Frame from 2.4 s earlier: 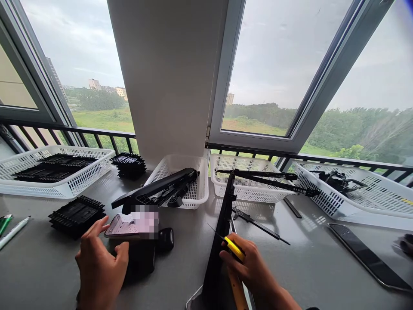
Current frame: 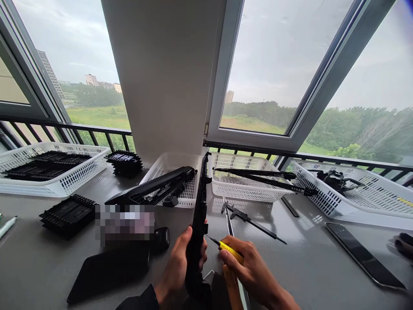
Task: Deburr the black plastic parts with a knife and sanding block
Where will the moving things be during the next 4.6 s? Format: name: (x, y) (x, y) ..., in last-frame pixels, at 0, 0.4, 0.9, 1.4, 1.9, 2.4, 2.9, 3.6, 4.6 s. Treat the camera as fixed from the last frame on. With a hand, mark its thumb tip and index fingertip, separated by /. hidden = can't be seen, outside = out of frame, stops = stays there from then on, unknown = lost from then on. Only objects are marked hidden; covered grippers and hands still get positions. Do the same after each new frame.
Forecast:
long black plastic part: (199, 226) (199, 227) (202, 227) (202, 225) (204, 225) (208, 227) (208, 230) (205, 238) (206, 232)
yellow-handled knife: (228, 250) (225, 256) (228, 253) (230, 247) (234, 238) (228, 248) (237, 233) (228, 248) (227, 248)
left hand: (192, 223)/(204, 225) (189, 223)/(204, 231) (197, 225)/(206, 230) (199, 227)/(205, 240) (198, 229)/(203, 230) (198, 232)/(203, 236) (201, 231)/(213, 238) (198, 228)/(209, 262) (199, 230)/(213, 263)
right hand: (217, 251)/(226, 267) (214, 257)/(225, 273) (219, 251)/(228, 268) (220, 248)/(228, 264) (226, 240)/(227, 254) (222, 248)/(235, 264) (228, 236)/(231, 251) (220, 249)/(223, 261) (221, 252)/(222, 265)

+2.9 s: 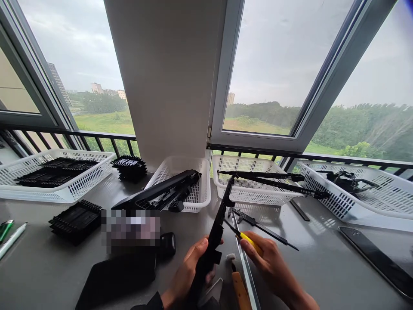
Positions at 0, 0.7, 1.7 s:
long black plastic part: (215, 235) (212, 243) (212, 237)
yellow-handled knife: (245, 239) (237, 254) (236, 254)
left hand: (209, 236)/(221, 244) (205, 233)/(217, 269) (207, 235)/(222, 270)
right hand: (237, 242)/(240, 257) (229, 256)/(232, 268) (229, 259)/(231, 272)

